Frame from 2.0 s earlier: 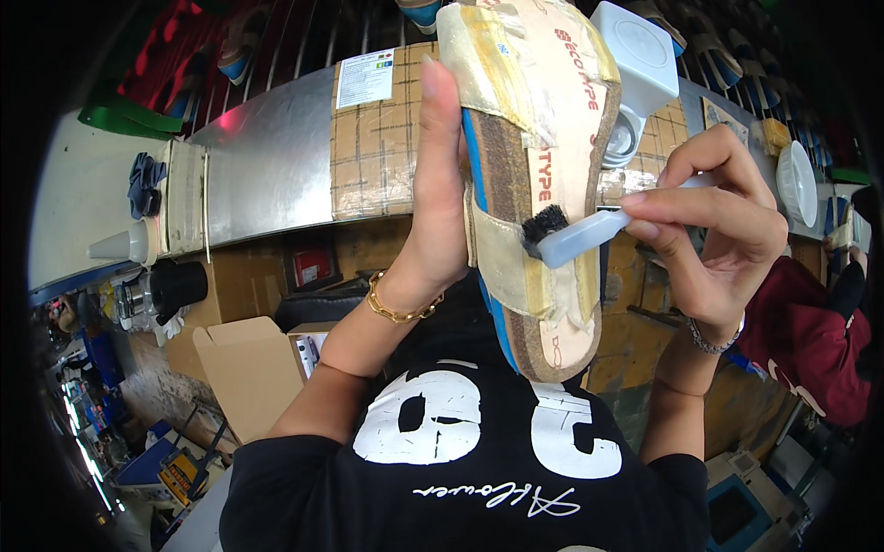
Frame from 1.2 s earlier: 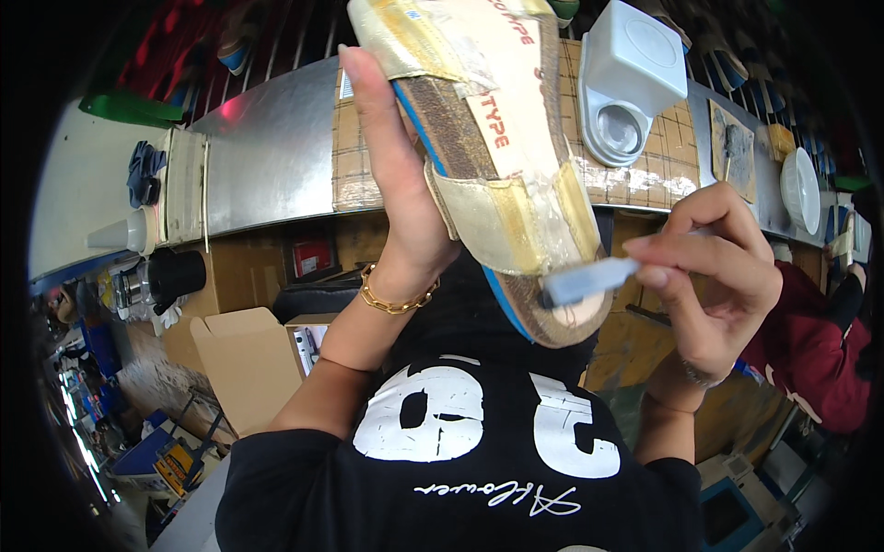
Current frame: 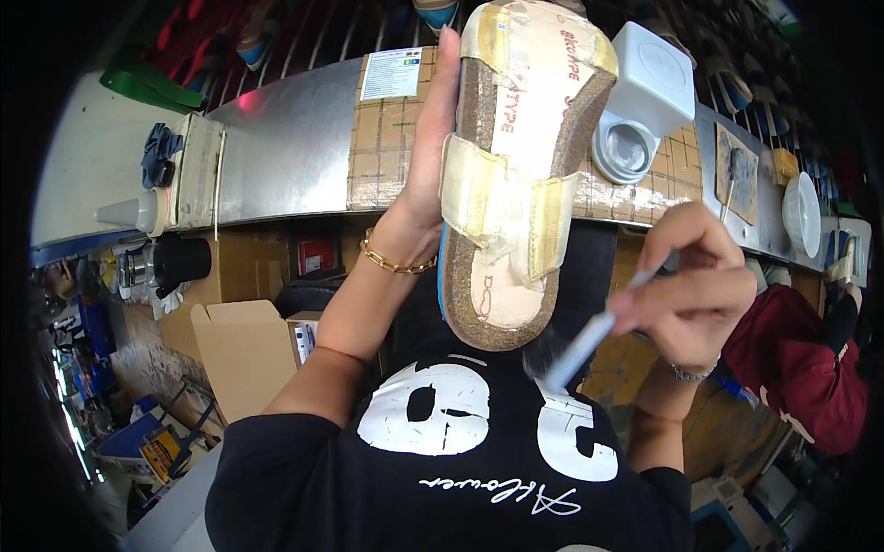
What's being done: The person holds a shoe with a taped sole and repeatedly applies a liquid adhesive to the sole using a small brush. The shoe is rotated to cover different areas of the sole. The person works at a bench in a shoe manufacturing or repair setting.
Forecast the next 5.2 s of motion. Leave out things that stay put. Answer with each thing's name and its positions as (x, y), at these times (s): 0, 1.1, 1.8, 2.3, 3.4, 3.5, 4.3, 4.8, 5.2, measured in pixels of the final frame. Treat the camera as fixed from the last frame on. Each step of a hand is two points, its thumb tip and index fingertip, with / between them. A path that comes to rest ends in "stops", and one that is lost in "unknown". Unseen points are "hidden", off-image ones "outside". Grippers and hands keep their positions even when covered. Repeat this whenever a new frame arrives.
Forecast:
cork sandal with blue trim and cream straps: (518, 172) (532, 158) (309, 10) stops
cork sandal with teal trim, marked 40: (437, 11) (437, 11) (437, 11) outside (413, 138) (426, 151) (596, 218) (600, 222) (593, 221)
small glue brush with pale handle and black bristles: (602, 324) (627, 41) (663, 181) (637, 174) (649, 180) (652, 184) (700, 149) (707, 183) (691, 209)
left hand: (429, 36)/(550, 51) (438, 60)/(543, 80) (277, 23)/(312, 17) (430, 3)/outside (447, 148)/(378, 54) (509, 165)/(415, 58) (552, 198)/(544, 125) (557, 198)/(573, 153) (549, 199)/(567, 153)
right hand: (612, 305)/(608, 293) (642, 73)/(640, 51) (652, 193)/(653, 171) (643, 186)/(639, 160) (661, 187)/(656, 193) (661, 188)/(653, 195) (714, 173)/(731, 150) (726, 198)/(742, 172) (710, 225)/(722, 193)

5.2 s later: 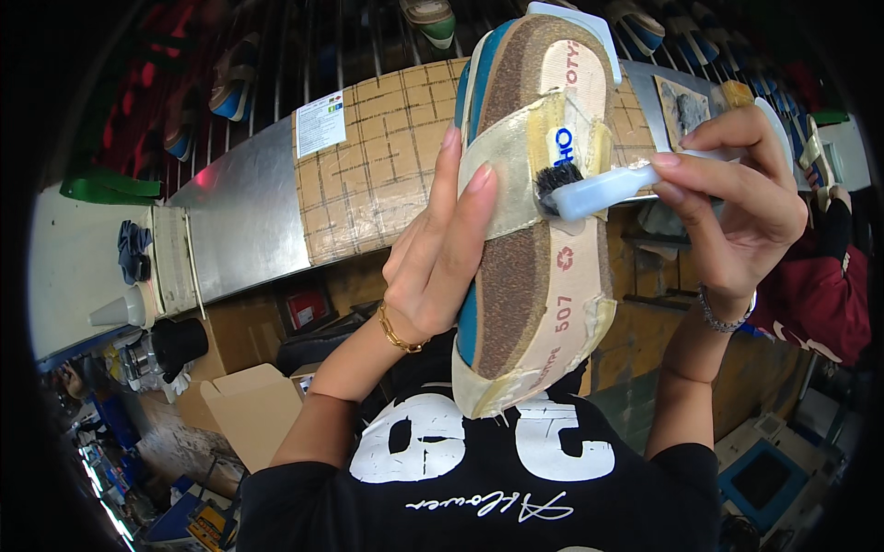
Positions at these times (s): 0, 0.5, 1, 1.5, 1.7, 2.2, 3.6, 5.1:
cork sandal with teal trim, marked 40: (536, 221) (542, 224) (548, 222) (542, 222) (545, 223) (517, 192) (511, 191) (493, 167)
small glue brush with pale handle and black bristles: (633, 181) (644, 156) (656, 144) (645, 189) (650, 209) (628, 204) (589, 305) (560, 258)
left hand: (487, 211)/(486, 163) (483, 220)/(482, 168) (496, 228)/(475, 164) (503, 235)/(462, 164) (509, 237)/(458, 161) (514, 211)/(424, 133) (463, 160)/(374, 97) (460, 145)/(374, 63)
right hand: (660, 191)/(661, 155) (674, 172)/(669, 132) (688, 157)/(693, 119) (682, 199)/(677, 161) (683, 216)/(679, 181) (646, 197)/(651, 159) (609, 308)/(618, 285) (571, 266)/(575, 233)

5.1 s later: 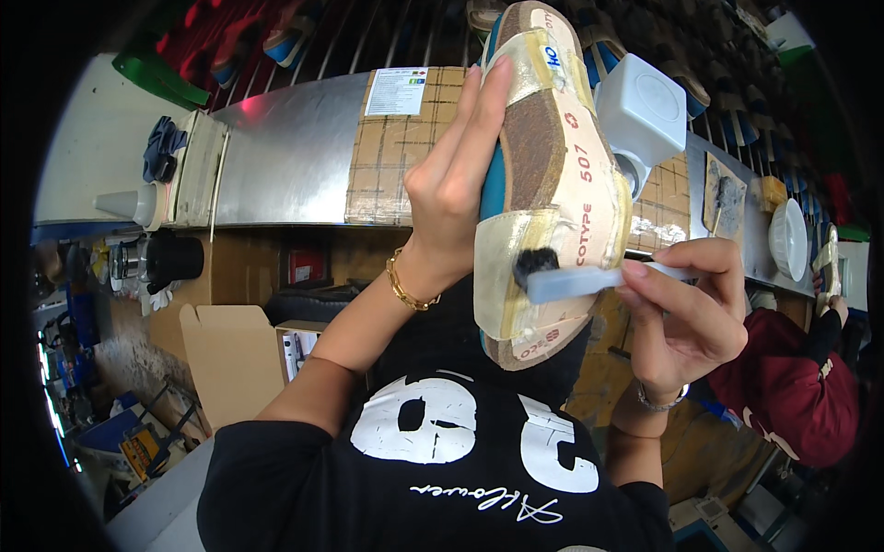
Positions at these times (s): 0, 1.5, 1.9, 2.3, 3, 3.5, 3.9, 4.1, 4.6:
cork sandal with teal trim, marked 40: (550, 186) (517, 212) (508, 224) (491, 228) (447, 188) (534, 213) (587, 227) (597, 228) (600, 234)
small glue brush with pale handle and black bristles: (605, 279) (580, 323) (595, 295) (595, 312) (637, 198) (699, 181) (655, 196) (676, 180) (670, 239)
left hand: (542, 157)/(502, 58) (522, 179)/(513, 103) (526, 180)/(527, 111) (497, 156)/(524, 121) (369, 109)/(516, 130) (476, 138)/(539, 159) (548, 186)/(594, 200) (551, 211)/(589, 208) (559, 227)/(596, 208)
right hand: (607, 289)/(628, 260) (597, 325)/(609, 302) (603, 305)/(615, 283) (610, 314)/(620, 292) (656, 203)/(656, 200) (698, 201)/(713, 183) (670, 210)/(688, 185) (692, 206)/(711, 182) (681, 250)/(701, 225)

